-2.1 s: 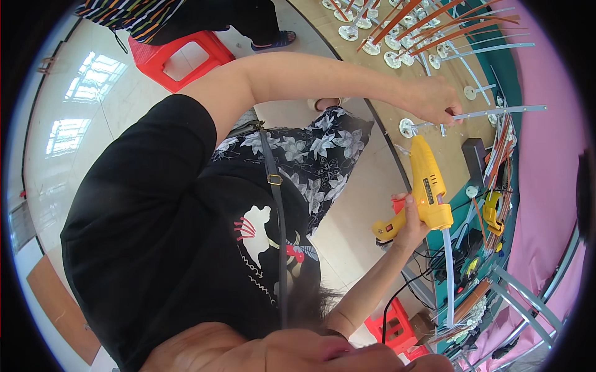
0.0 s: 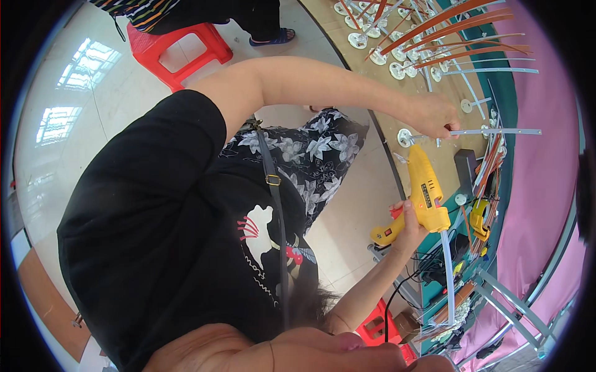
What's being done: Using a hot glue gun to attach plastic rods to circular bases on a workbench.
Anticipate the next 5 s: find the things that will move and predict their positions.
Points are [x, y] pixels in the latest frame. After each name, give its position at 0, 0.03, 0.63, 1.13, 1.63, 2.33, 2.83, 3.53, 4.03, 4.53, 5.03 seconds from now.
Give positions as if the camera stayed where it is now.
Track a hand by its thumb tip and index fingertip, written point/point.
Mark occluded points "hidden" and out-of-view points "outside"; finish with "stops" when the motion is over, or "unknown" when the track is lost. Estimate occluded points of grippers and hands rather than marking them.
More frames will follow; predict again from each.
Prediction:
yellow hot glue gun: [425, 193] [425, 193] [450, 209] [445, 194] [448, 188] [446, 189] [446, 189] [447, 189] [446, 191] [445, 195] [443, 196]
plastic rod on white round base: [475, 132] [475, 131] [477, 140] [480, 141] [478, 154] [492, 128] [485, 79] [487, 83] [511, 104] stops
left hand: [448, 139]/[451, 136] [448, 139]/[450, 137] [443, 144]/[445, 143] [438, 142]/[444, 140] [435, 150]/[441, 147] [444, 130]/[446, 127] [449, 78]/[445, 73] [450, 80]/[447, 75] [449, 89]/[454, 68] [469, 128]/[463, 122] [471, 110]/[471, 103]
right hand: [408, 200]/[420, 195] [408, 200]/[420, 194] [442, 222]/[434, 207] [438, 210]/[434, 193] [444, 206]/[438, 190] [441, 205]/[435, 187] [441, 204]/[435, 186] [442, 205]/[437, 185] [442, 206]/[434, 189] [439, 211]/[436, 192] [435, 214]/[429, 195]

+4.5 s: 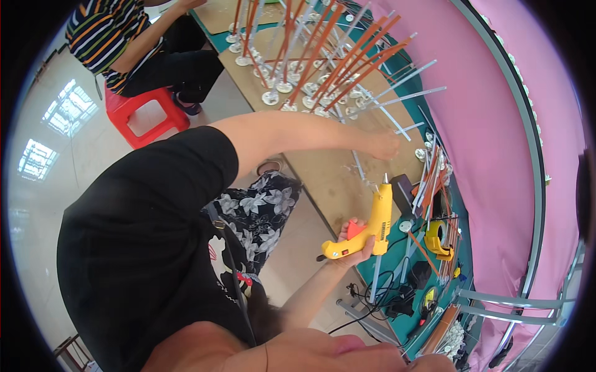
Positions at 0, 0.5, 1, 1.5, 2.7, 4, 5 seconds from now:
yellow hot glue gun: [379, 221] [378, 223] [377, 225] [375, 232] [348, 210] [352, 206] [356, 204]
plastic rod on white round base: [407, 129] [413, 126] [426, 142] [421, 140] [384, 142] [381, 137] [379, 135]
left hand: [394, 154]/[389, 152] [400, 141]/[400, 135] [401, 141]/[400, 138] [386, 156]/[380, 152] [360, 159]/[361, 156] stops
right hand: [376, 238]/[369, 222] [372, 241]/[363, 226] [370, 244]/[362, 226] [367, 249]/[364, 232] [331, 220]/[345, 212] [338, 215]/[354, 211] [343, 216]/[348, 211]

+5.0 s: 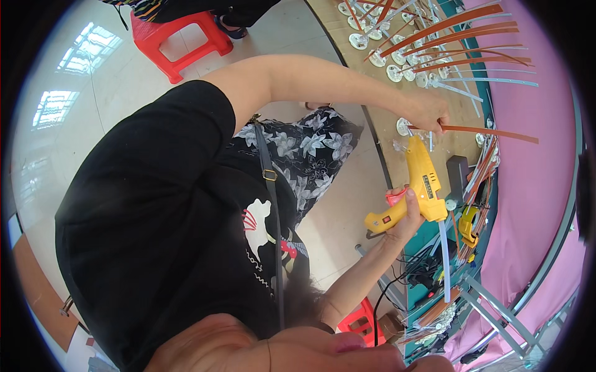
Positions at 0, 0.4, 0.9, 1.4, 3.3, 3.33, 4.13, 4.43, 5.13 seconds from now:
yellow hot glue gun: [424, 181] [426, 180] [427, 195] [423, 195] [417, 182] stops
right hand: [410, 190]/[413, 184] [411, 189]/[416, 184] [413, 204]/[416, 195] [409, 203]/[415, 195] [401, 190]/[412, 185] stops

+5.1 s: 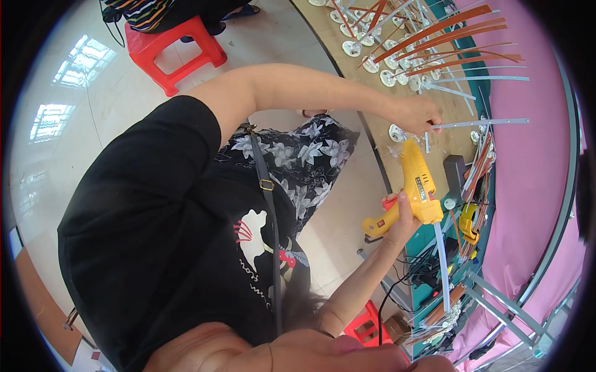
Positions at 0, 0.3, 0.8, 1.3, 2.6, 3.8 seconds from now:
yellow hot glue gun: [418, 184] [418, 183] [419, 187] [428, 200] [429, 199] [435, 181]
plastic rod on white round base: [464, 125] [465, 125] [465, 123] [464, 116] [458, 84] [463, 82]
left hand: [429, 130]/[437, 132] [431, 131]/[438, 133] [431, 131]/[438, 133] [430, 128]/[437, 128] [426, 94]/[425, 88] [428, 98]/[429, 92]
right hand: [402, 193]/[412, 188] [402, 193]/[412, 188] [403, 196]/[413, 190] [416, 210]/[415, 201] [427, 212]/[419, 197] [440, 186]/[435, 172]

